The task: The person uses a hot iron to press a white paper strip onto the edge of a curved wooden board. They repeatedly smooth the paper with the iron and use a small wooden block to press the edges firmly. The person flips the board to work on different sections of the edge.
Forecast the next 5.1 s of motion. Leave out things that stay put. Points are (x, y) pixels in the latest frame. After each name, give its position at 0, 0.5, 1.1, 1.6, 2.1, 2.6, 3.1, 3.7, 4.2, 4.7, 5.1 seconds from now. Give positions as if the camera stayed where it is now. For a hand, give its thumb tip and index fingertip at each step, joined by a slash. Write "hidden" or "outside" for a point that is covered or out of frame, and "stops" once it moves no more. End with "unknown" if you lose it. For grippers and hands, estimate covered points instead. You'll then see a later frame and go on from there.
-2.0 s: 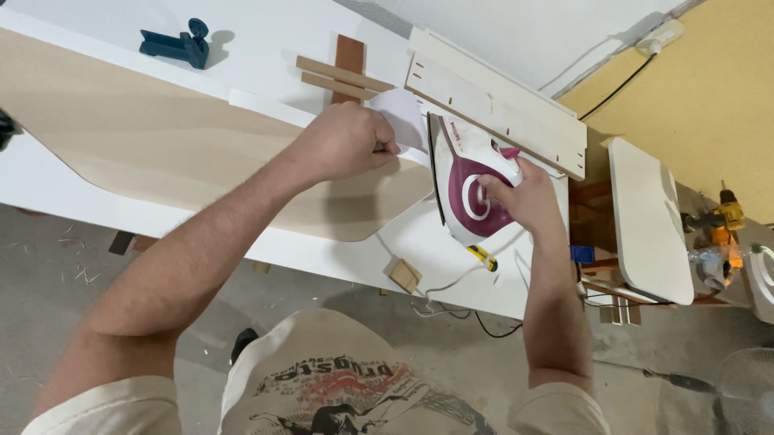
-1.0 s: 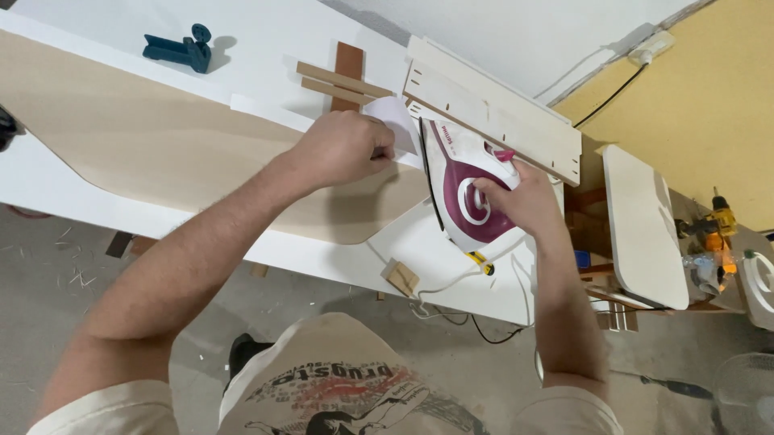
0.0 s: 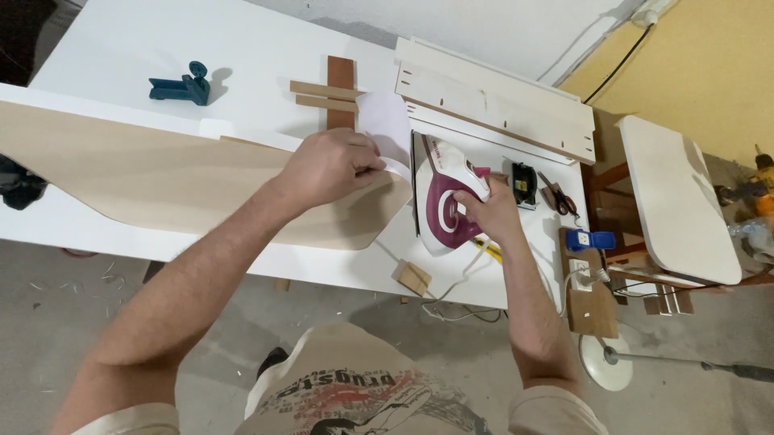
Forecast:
white and purple clothes iron: (450, 196) (448, 184) (446, 179) (441, 170) (445, 183) (447, 190) (437, 172) (438, 212) (444, 181) (435, 171) (433, 169)
white sheet of paper: (383, 124) (357, 131) (352, 133) (348, 143) (354, 136) (363, 129) (348, 139) (441, 137) (362, 126) (353, 141) (340, 146)
left hand: (375, 176)/(379, 169) (372, 175)/(374, 167) (343, 169)/(349, 161) (349, 168)/(346, 166) (345, 170)/(347, 165) (342, 172)/(345, 167) (345, 171)/(348, 166) (342, 169)/(345, 167) (343, 168)/(348, 165) (354, 169)/(349, 166) (321, 165)/(321, 164)
right hand: (448, 194)/(464, 202) (448, 185)/(475, 163) (445, 181)/(472, 163) (437, 180)/(476, 169) (442, 182)/(477, 177) (444, 196)/(471, 189) (436, 177)/(471, 164) (454, 205)/(455, 209) (447, 188)/(469, 182) (422, 174)/(463, 163) (426, 168)/(460, 155)

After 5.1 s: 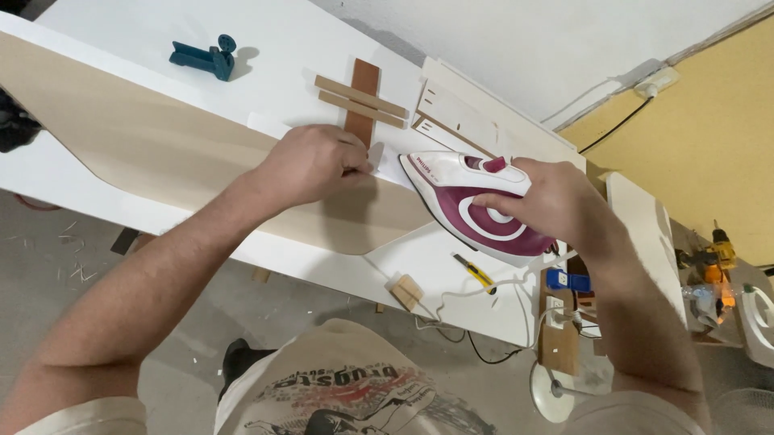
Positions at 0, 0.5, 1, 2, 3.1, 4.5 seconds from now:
white and purple clothes iron: (476, 203) (471, 201) (478, 204) (478, 211) (468, 202) (482, 223)
white sheet of paper: (383, 161) (383, 164) (386, 163) (385, 161) (383, 167) (395, 245)
left hand: (361, 176)/(361, 175) (366, 179)/(364, 179) (364, 178)/(363, 179) (362, 180)/(365, 178) (365, 181)/(370, 178) (348, 179)/(354, 140)
right hand: (473, 202)/(502, 194) (478, 196)/(508, 187) (481, 206)/(511, 194) (474, 215)/(504, 205) (461, 201)/(504, 194) (468, 235)/(484, 234)

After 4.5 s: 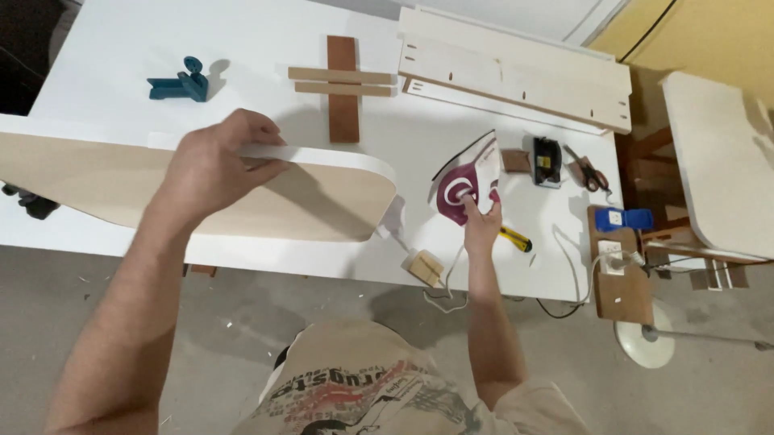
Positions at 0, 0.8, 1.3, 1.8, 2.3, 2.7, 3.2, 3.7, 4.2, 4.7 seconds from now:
white and purple clothes iron: (467, 181) (457, 213) (451, 217) stops
small wooden block: (426, 268) (426, 268) (418, 232) (402, 192) (382, 177) (345, 167) (392, 175) (396, 177) (346, 164) (365, 172)
left hand: (280, 176)/(272, 133) (281, 162)/(276, 154) (280, 170)/(279, 161) (281, 174)/(280, 167) (279, 176)/(281, 168) (286, 174)/(287, 168) (283, 170)/(285, 164) (277, 176)/(278, 169) (284, 178)/(286, 173) (285, 176)/(289, 170)
right hand: (466, 195)/(485, 190) (446, 232)/(467, 227) (407, 246)/(417, 213) (387, 209)/(398, 166) (371, 204)/(377, 151) (341, 197)/(350, 144) (382, 201)/(387, 152) (381, 199)/(384, 152) (345, 194)/(347, 147) (363, 202)/(370, 151)

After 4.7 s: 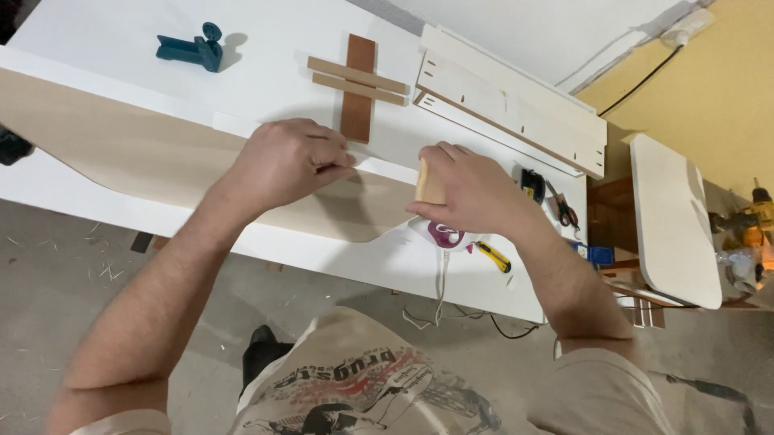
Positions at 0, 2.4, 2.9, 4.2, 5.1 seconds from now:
small wooden block: (427, 182) (456, 170) (434, 206) (429, 209) (448, 186)
left hand: (341, 172)/(348, 166) (361, 116)/(354, 115) (352, 156)/(353, 147) (350, 159)/(354, 153) (347, 172)/(351, 166)
right hand: (414, 210)/(424, 163) (458, 197)/(462, 144) (421, 219)/(428, 184) (409, 223)/(428, 185) (425, 208)/(431, 164)

